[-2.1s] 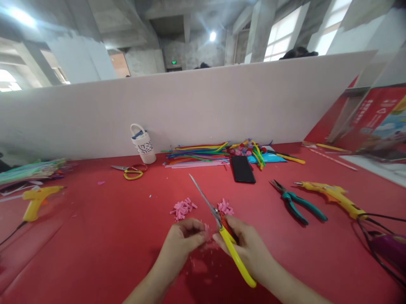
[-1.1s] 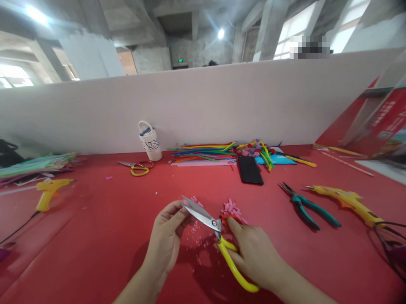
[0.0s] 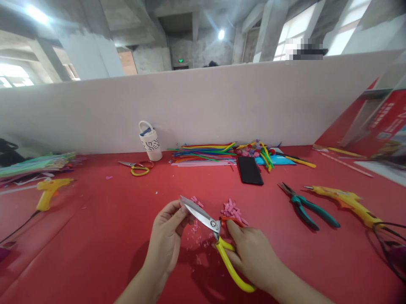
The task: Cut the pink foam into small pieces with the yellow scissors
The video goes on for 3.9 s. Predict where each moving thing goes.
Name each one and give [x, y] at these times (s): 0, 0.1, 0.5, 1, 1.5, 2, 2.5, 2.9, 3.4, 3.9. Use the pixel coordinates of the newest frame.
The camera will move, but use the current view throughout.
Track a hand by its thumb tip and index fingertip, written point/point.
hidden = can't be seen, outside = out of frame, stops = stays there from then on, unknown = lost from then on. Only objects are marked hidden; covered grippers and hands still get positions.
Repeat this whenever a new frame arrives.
large yellow and red handled scissors: [218, 238] [218, 238] [229, 230] [235, 225] [230, 231] [228, 230] [222, 232] [218, 237] stops
small pink foam piece: [183, 202] [183, 202] [197, 211] [225, 242] [221, 247] [222, 241] [195, 207] [185, 201] stops
left hand: [186, 207]/[188, 207] [186, 208]/[188, 208] [200, 216]/[200, 217] [226, 249]/[227, 248] [216, 240]/[219, 251] [222, 246]/[222, 248] [193, 211]/[193, 212] [187, 208]/[188, 208] stops
right hand: [222, 242]/[228, 239] [223, 241]/[228, 239] [223, 234]/[231, 240] [222, 233]/[227, 240] [227, 248]/[228, 246] [230, 246]/[232, 242] [219, 240]/[228, 234] [218, 243]/[227, 236] stops

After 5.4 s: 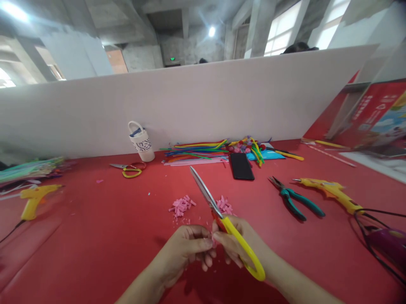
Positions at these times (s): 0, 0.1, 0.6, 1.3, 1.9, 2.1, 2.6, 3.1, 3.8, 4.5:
large yellow and red handled scissors: [225, 221] [224, 221] [218, 225] [210, 236] [211, 236] [215, 230] [228, 219] [229, 216] [213, 234] [210, 238]
small pink foam piece: [214, 239] [214, 241] [196, 216] [175, 202] [174, 202] [179, 205] [217, 239] [208, 226] [177, 203] [174, 202]
left hand: [213, 241]/[215, 243] [213, 238]/[214, 243] [198, 222]/[196, 222] [178, 209]/[179, 210] [177, 208]/[179, 209] [181, 209]/[183, 212] [216, 239]/[217, 243] [210, 231]/[207, 232] [179, 209]/[178, 210] [176, 208]/[178, 210]
right hand: [212, 233]/[216, 236] [214, 234]/[219, 238] [210, 234]/[225, 234] [208, 242]/[219, 235] [213, 239]/[221, 238] [215, 233]/[221, 235] [213, 229]/[217, 233] [212, 224]/[219, 229] [211, 239]/[218, 234] [207, 242]/[217, 236]

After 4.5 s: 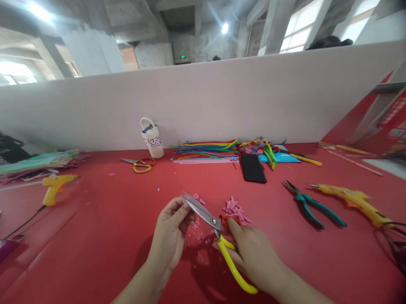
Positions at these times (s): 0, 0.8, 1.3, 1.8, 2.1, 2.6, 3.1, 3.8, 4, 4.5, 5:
large yellow and red handled scissors: [220, 237] [220, 236] [239, 221] [243, 221] [245, 221] [237, 224] [222, 235] [219, 236] [218, 236] [219, 236] [229, 229]
small pink foam piece: [187, 198] [185, 199] [209, 216] [226, 238] [226, 236] [224, 235] [193, 201] [187, 199] [187, 199] [186, 200] [194, 204]
left hand: [188, 205]/[190, 207] [188, 205]/[189, 207] [211, 221]/[210, 222] [224, 237]/[229, 242] [227, 241]/[226, 243] [227, 241]/[226, 242] [194, 209]/[194, 210] [188, 207]/[190, 207] [188, 207]/[190, 209] [187, 206]/[189, 206] [195, 209]/[195, 213]
right hand: [217, 241]/[227, 236] [221, 240]/[226, 234] [226, 226]/[229, 232] [226, 230]/[229, 236] [228, 224]/[226, 230] [224, 233]/[230, 236] [219, 241]/[228, 238] [220, 238]/[225, 232] [219, 240]/[224, 231] [220, 239]/[226, 233] [220, 232]/[230, 238]

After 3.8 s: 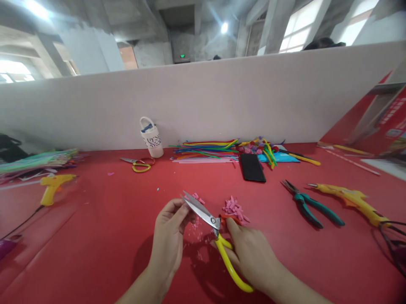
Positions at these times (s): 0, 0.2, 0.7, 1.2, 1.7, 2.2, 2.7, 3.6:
large yellow and red handled scissors: [218, 236] [218, 236] [218, 235] [229, 228] [240, 221] [243, 220] [222, 236] [221, 237]
small pink foam piece: [187, 198] [187, 198] [186, 199] [194, 203] [223, 235] [222, 230] [190, 199] [187, 199]
left hand: [188, 207]/[190, 207] [188, 206]/[190, 208] [187, 205]/[189, 205] [195, 209]/[195, 213] [221, 237]/[222, 240] [224, 236]/[221, 235] [191, 206]/[192, 207] [190, 206]/[191, 204]
right hand: [220, 238]/[225, 231] [219, 239]/[224, 230] [220, 238]/[225, 232] [220, 231]/[230, 237] [225, 229]/[230, 231] [227, 225]/[228, 230] [222, 239]/[228, 238] [223, 242]/[229, 243]

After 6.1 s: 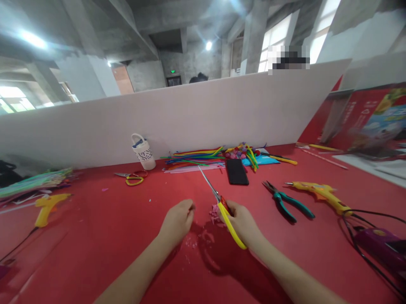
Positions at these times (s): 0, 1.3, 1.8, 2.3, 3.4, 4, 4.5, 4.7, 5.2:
large yellow and red handled scissors: [221, 205] [220, 217] [221, 218] [218, 218] [211, 226] [219, 217] [205, 237] stops
small pink foam piece: hidden hidden hidden hidden [208, 232] [203, 227] [173, 203] stops
left hand: [194, 213]/[196, 214] outside unknown
right hand: [219, 213]/[221, 216] [210, 227]/[213, 230] [210, 227]/[213, 231] [207, 230]/[213, 236] [210, 237]/[214, 237] [212, 230]/[214, 231] [205, 239]/[212, 237] [204, 241]/[213, 238] [207, 242]/[213, 236]

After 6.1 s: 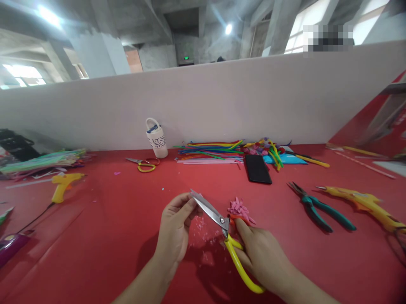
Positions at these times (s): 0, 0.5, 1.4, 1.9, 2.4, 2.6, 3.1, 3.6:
large yellow and red handled scissors: [228, 236] [228, 237] [251, 223] [236, 226] [229, 236] stops
small pink foam piece: [193, 194] [193, 194] [237, 237] [209, 206] [198, 197] stops
left hand: [194, 201]/[196, 199] [194, 201]/[196, 198] [236, 235]/[238, 240] [211, 211]/[211, 211] [197, 201]/[199, 201] stops
right hand: [231, 239]/[234, 235] [229, 240]/[235, 236] [234, 228]/[236, 233] [229, 237]/[242, 236] [228, 239]/[237, 237] [227, 239]/[237, 237] [227, 241]/[236, 239] [225, 241]/[237, 240]

